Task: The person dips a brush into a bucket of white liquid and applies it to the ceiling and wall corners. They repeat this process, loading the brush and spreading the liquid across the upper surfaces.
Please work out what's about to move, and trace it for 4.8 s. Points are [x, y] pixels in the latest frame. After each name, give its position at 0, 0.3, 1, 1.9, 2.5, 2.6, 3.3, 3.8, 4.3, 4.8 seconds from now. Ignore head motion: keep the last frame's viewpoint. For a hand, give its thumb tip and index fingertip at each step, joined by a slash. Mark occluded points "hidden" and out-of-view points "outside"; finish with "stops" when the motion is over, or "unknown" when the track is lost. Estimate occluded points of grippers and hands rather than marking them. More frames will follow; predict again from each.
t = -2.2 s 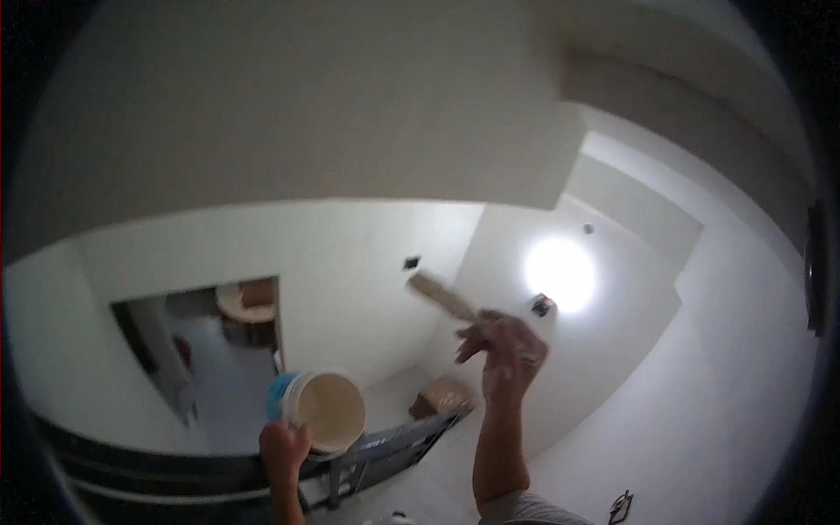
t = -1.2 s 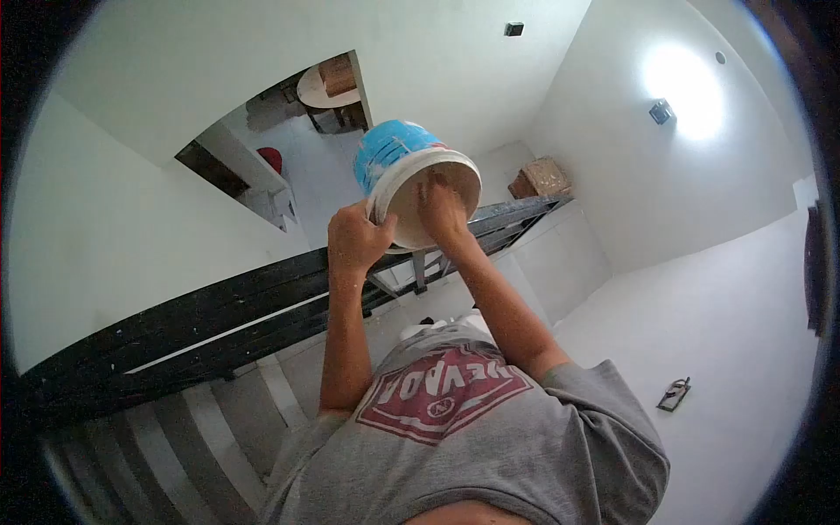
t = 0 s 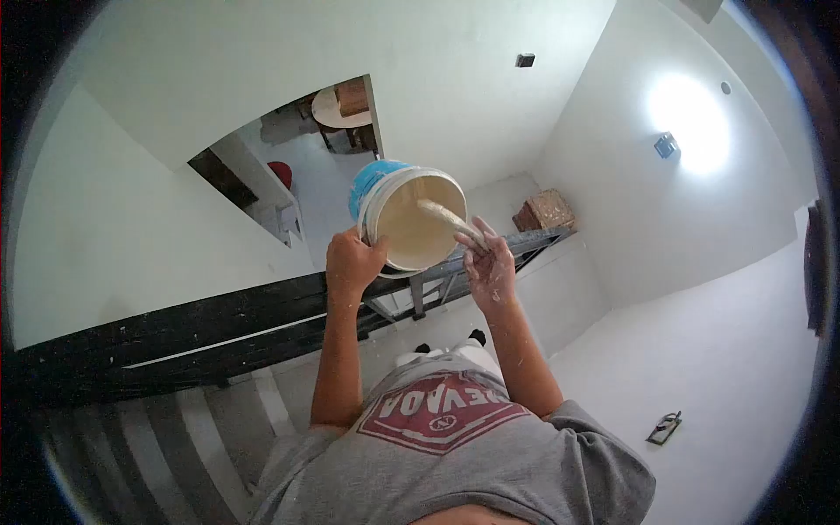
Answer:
paint-covered brush: [451, 220] [471, 216] hidden hidden hidden hidden hidden hidden hidden hidden
right hand: [491, 231]/[469, 225] [520, 227]/[490, 220] unknown

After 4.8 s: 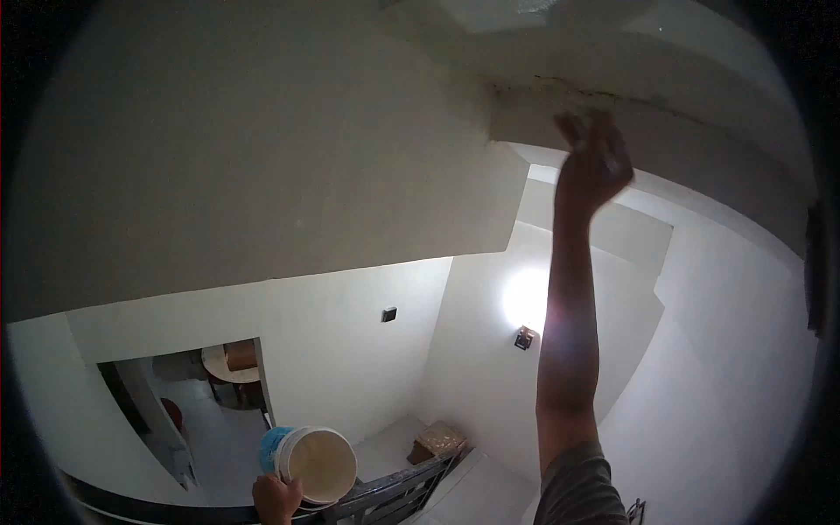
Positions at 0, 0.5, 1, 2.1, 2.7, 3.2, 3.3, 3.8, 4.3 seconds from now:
paint-covered brush: [577, 110] [580, 107] [579, 100] [628, 113] [582, 106] [600, 117] [560, 112] [671, 137] [441, 244]
right hand: [595, 115]/[585, 106] [599, 101]/[584, 99] [600, 108]/[591, 101] [601, 127]/[626, 106] [585, 129]/[588, 105] [583, 145]/[590, 123] [546, 133]/[552, 111] [660, 160]/[666, 139] [430, 281]/[421, 264]

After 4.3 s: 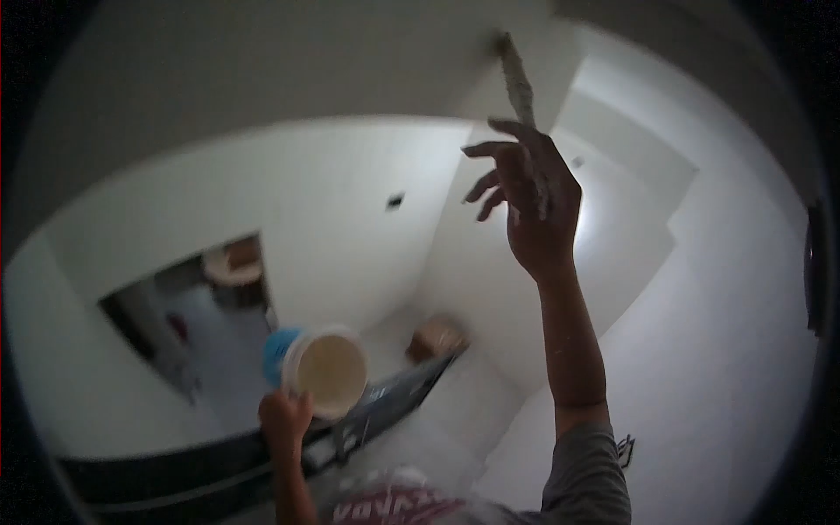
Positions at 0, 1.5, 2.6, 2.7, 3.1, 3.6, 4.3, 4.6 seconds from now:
blue and white paint bucket: [318, 370] [335, 364] [330, 367] [330, 368] [329, 367] stops
paint-covered brush: [522, 105] [359, 385] [356, 388] [356, 399] [352, 399] [354, 396] [352, 383] [359, 382]
left hand: [308, 392]/[292, 398] [319, 394]/[307, 382] [313, 392]/[303, 385] stops
right hand: [507, 149]/[490, 128] [353, 381]/[348, 384] [374, 401]/[363, 400] [364, 407]/[357, 409] [361, 400]/[352, 403] [360, 401]/[350, 403] [356, 393]/[355, 374] [372, 393]/[364, 381]

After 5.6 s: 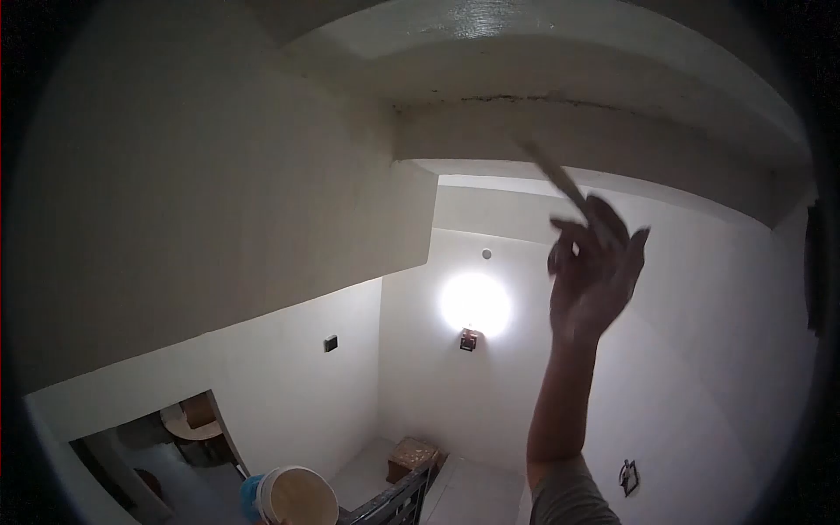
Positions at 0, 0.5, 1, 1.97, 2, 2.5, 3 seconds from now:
paint-covered brush: [567, 188] hidden hidden [554, 119] [575, 122] [572, 125] [539, 128]

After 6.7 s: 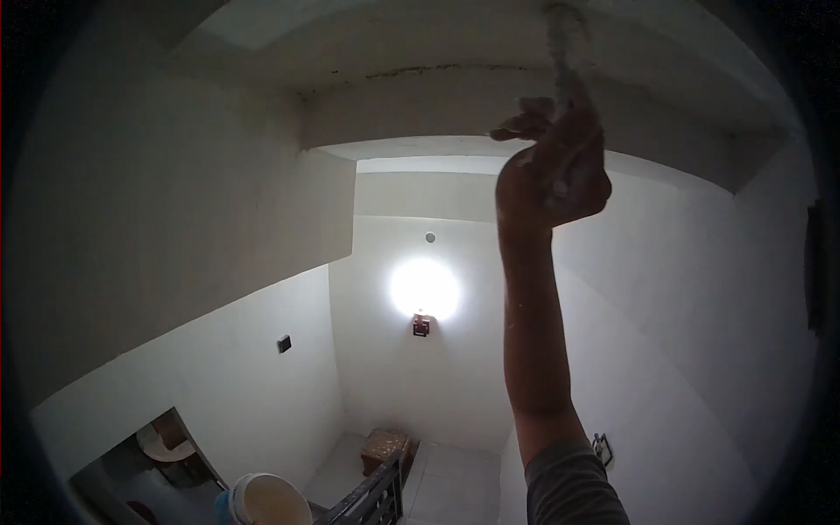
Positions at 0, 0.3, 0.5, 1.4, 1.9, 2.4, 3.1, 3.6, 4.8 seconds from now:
blue and white paint bucket: [266, 503] [301, 494] [320, 476] [342, 484] [366, 496] [364, 497] [364, 503] [368, 514] [365, 496]
paint-covered brush: [566, 76] [574, 82] [668, 111] [415, 453] [369, 484] [347, 499] [345, 512] [374, 491] [362, 490]
left hand: [257, 522]/outside [268, 497]/[259, 503] [291, 479]/[282, 487] [309, 473]/[291, 477] [328, 480]/[314, 487] [328, 482]/[311, 485] [326, 483]/[309, 486] [333, 487]/[313, 487] [332, 478]/[315, 480]
right hand: [599, 116]/[567, 77] [615, 145]/[575, 114] [669, 182]/[655, 138] [449, 472]/[441, 454] [372, 500]/[371, 495] [349, 509]/[342, 502] [339, 514]/[338, 508] [377, 505]/[372, 491] [369, 502]/[365, 487]

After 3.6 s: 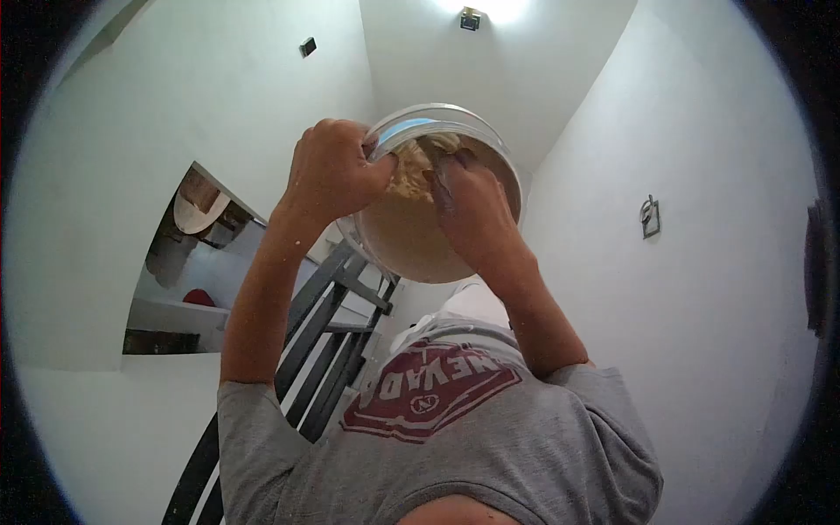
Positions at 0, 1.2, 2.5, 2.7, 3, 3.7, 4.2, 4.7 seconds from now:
blue and white paint bucket: [436, 197] [428, 172] [426, 176] [426, 174] [429, 180] [420, 171] [409, 166] [421, 173]
left hand: [386, 156]/[358, 160] [384, 146]/[359, 154] [373, 141]/[355, 151] [376, 147]/[352, 158] [373, 151]/[349, 162] [357, 142]/[336, 157] [352, 138]/[329, 156] [363, 143]/[338, 160]

